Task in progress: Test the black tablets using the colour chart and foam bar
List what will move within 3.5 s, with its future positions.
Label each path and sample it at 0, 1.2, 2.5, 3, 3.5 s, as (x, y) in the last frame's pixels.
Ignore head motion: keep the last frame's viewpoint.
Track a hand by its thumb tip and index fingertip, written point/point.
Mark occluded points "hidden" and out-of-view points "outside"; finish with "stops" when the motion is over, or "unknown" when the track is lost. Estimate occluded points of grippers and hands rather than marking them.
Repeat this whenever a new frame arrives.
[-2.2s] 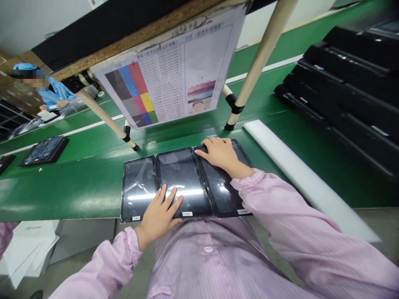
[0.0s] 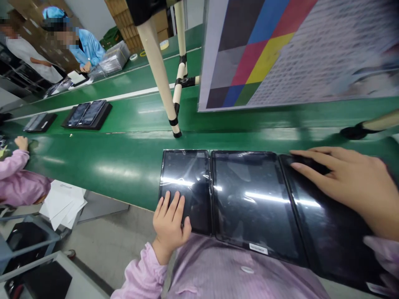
flat black tray: (87, 115) (87, 115) (87, 115) (99, 115) (110, 114)
black tablet: (78, 115) (78, 115) (78, 115) (91, 111) (101, 107)
black tablet: (93, 112) (93, 112) (93, 112) (104, 111) (116, 110)
left hand: (185, 217)/(185, 197) (180, 218)/(185, 202) (169, 187)/(170, 188) unknown
right hand: (294, 164)/(290, 154) (318, 158)/(303, 150) unknown

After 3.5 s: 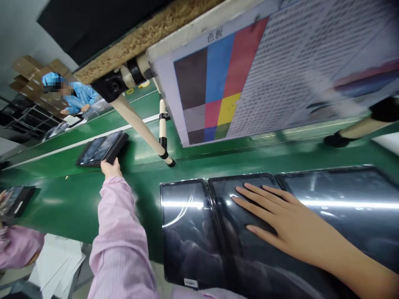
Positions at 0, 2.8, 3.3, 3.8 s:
white foam bar: (390, 145) (390, 145) outside hidden
flat black tray: (103, 151) (260, 203) (277, 222) (301, 247)
black tablet: (91, 151) (257, 198) (247, 218) (237, 238)
black tablet: (108, 146) (291, 220) (320, 229) (369, 243)
right hand: (247, 222)/(233, 199) outside outside outside

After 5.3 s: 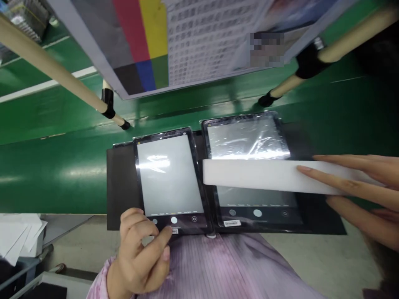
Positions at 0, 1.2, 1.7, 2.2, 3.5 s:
white foam bar: (299, 177) outside (347, 144) outside outside
left hand: (159, 240)/(172, 232) (211, 249)/(222, 235) (188, 242)/(194, 226) unknown
right hand: (325, 189)/(300, 167) outside (339, 157)/(357, 142) (294, 213)/(318, 162) (300, 226)/(333, 175)

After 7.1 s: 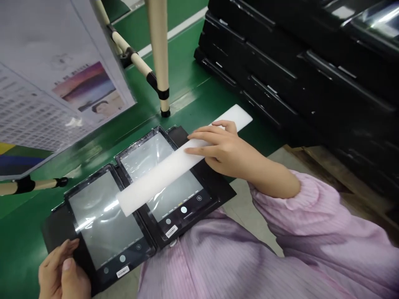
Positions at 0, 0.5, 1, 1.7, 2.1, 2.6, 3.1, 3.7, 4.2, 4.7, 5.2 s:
white foam bar: (186, 159) (189, 158) (223, 107) (239, 142) stops
black tablet: (107, 224) (107, 224) (107, 224) (107, 224) (114, 228) (64, 275) (59, 242) (52, 249) outside outside (97, 239)
right hand: (207, 149)/(186, 154) (213, 156)/(194, 153) (230, 150)/(242, 129) (217, 207)/(200, 202) (201, 191)/(188, 173) outside/(96, 231) (86, 278)/(95, 232) (87, 276)/(97, 231) unknown

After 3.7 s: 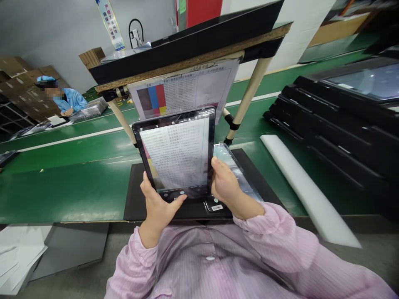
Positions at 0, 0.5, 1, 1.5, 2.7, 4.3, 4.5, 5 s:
black tablet: (176, 156) (174, 168) (179, 176) (161, 187) (162, 184) stops
black tablet: (232, 174) (232, 174) (232, 174) (232, 174) (188, 153) (174, 168) (181, 175) (195, 177)
left hand: (185, 193)/(145, 172) (146, 185)/(144, 173) (151, 191)/(146, 179) (135, 186)/(136, 180) (186, 193)/(148, 170) (141, 183)/(139, 172) (145, 181)/(142, 172) (162, 181)/(155, 173)
right hand: (210, 155)/(197, 159) (216, 158)/(195, 145) (206, 158)/(202, 129) (256, 162)/(251, 157) (233, 154)/(209, 142) (220, 155)/(194, 149) (226, 164)/(207, 139) (236, 153)/(228, 122)

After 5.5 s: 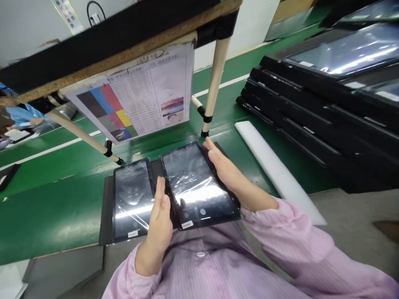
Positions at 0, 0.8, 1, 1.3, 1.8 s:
left hand: (163, 192)/(161, 179) (128, 204)/(129, 193) (129, 203)/(129, 194) (136, 203)/(141, 193) (118, 202)/(114, 190)

